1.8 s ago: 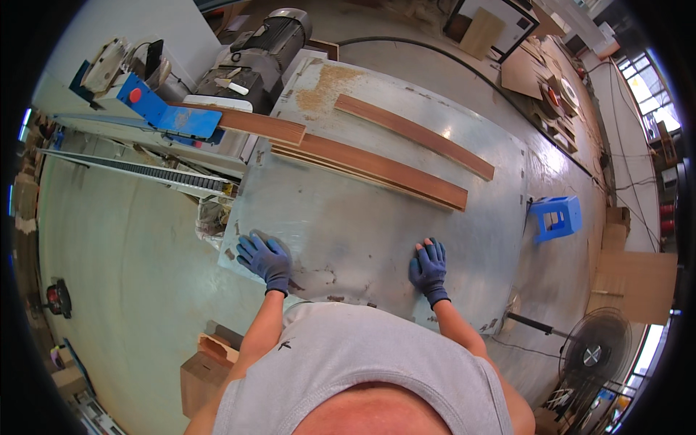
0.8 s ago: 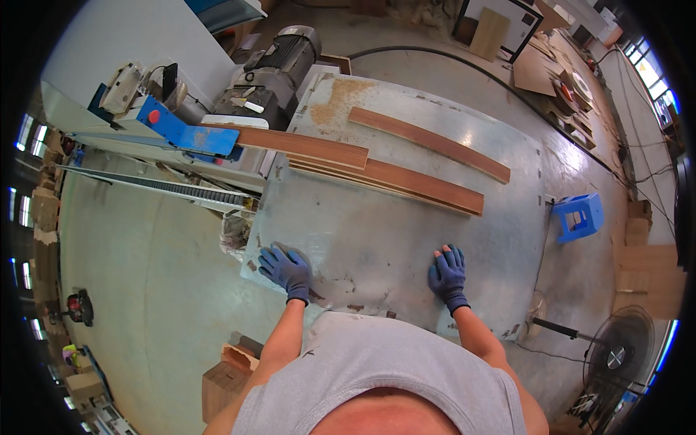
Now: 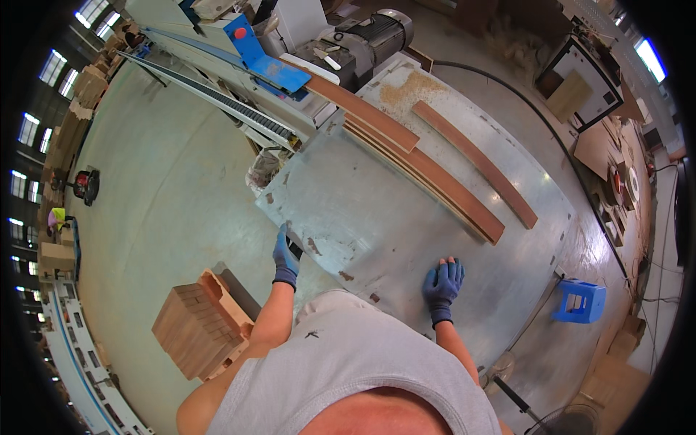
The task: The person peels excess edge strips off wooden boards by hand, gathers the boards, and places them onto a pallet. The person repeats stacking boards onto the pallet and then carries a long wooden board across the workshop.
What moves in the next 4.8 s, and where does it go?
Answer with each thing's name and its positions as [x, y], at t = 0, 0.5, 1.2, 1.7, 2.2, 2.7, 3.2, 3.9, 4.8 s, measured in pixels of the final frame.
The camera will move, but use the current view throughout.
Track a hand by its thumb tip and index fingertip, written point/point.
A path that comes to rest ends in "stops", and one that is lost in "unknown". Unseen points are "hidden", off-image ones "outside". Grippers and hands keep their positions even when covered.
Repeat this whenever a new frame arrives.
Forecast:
left hand: [282, 229]/[285, 222] [279, 228]/[284, 219] [278, 227]/[285, 217] [278, 224]/[288, 227] [281, 225]/[296, 236] [279, 226]/[289, 234] stops

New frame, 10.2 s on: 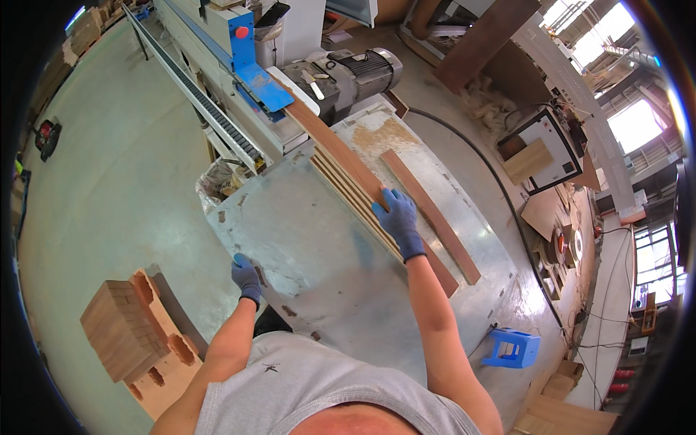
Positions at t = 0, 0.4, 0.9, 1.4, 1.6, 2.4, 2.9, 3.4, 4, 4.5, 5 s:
stack of long brown wooden boards: [384, 220] [383, 215] [380, 209] [371, 220] [338, 245] [305, 326] [326, 290] [339, 299] [341, 298] stops
left hand: [237, 252]/[244, 260] [239, 252]/[246, 259] [236, 252]/[243, 259] [239, 263]/[246, 269] [238, 264]/[248, 269] [206, 296]/[221, 283] [254, 223]/[264, 215] [261, 218]/[272, 212] [271, 225]/[283, 220] [270, 223]/[281, 223] [279, 228]/[280, 217]
right hand: [377, 206]/[384, 188] [434, 278]/[442, 260] [415, 237]/[426, 220] [377, 220]/[371, 213] [353, 252]/[347, 237] [322, 339]/[308, 305] [340, 320]/[347, 276] [332, 317]/[346, 282] [343, 329]/[360, 289] [345, 328]/[360, 289] [348, 322]/[358, 290]

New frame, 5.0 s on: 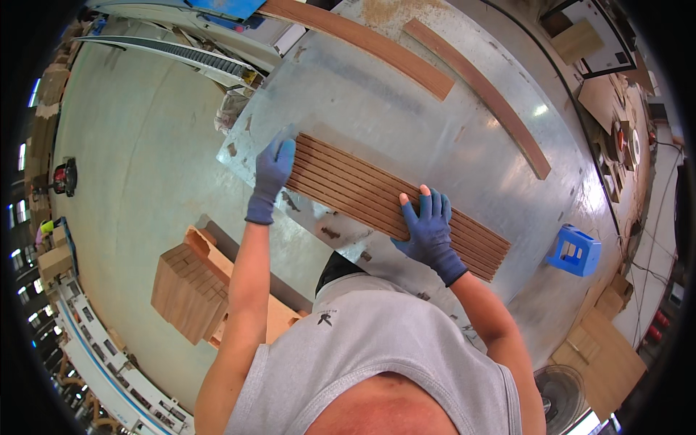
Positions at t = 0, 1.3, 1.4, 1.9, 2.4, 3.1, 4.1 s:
stack of long brown wooden boards: [394, 204] [360, 227] [348, 234] [307, 237] [217, 287] [212, 349] [221, 335]
left hand: [292, 142]/[292, 128] [297, 230]/[286, 218] [269, 254]/[263, 245] [269, 260]/[285, 238] [224, 302]/[222, 278] [215, 354]/[215, 343] [222, 339]/[224, 331]
right hand: [398, 235]/[405, 195] [381, 252]/[371, 219] [372, 256]/[359, 226] [346, 259]/[326, 229] [246, 300]/[223, 271] [212, 354]/[208, 341] [216, 339]/[217, 331]

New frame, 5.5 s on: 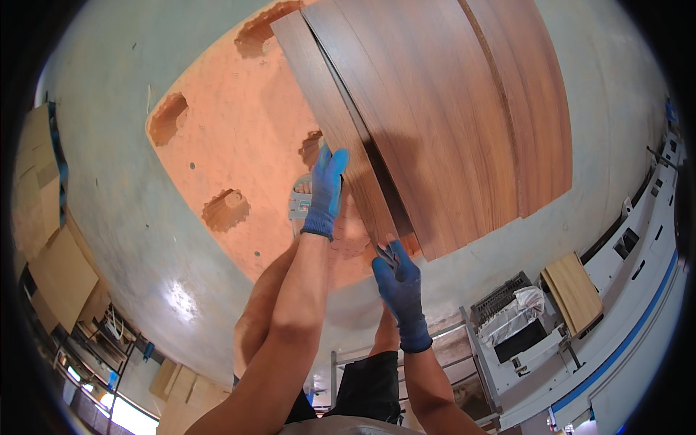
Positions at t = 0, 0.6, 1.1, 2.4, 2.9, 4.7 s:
stack of long brown wooden boards: [341, 136] [351, 160] [355, 162] [350, 148] [363, 167] [363, 167]
left hand: [341, 152]/[338, 137] [337, 151]/[335, 140] [331, 142]/[333, 137] [378, 136]/[353, 129] [336, 152]/[340, 150] [314, 375]/[308, 376]
right hand: [376, 262]/[388, 240] [400, 275]/[388, 272] [405, 247]/[390, 238] [426, 235]/[408, 226] [428, 279]/[413, 282] [400, 402]/[394, 401]

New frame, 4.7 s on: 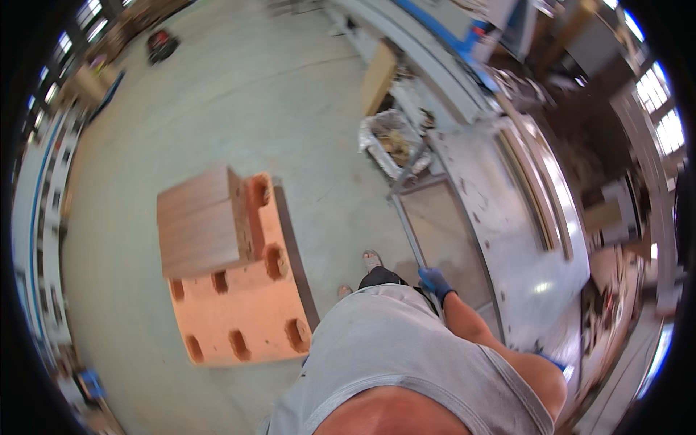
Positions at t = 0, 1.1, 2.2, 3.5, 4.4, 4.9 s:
left hand: [308, 335]/[310, 340] [366, 239]/[364, 243] [454, 161]/[451, 146] [453, 163]/[450, 147] stops
right hand: [423, 270]/[422, 277] [513, 257]/[521, 251] [510, 264]/[518, 259] stops

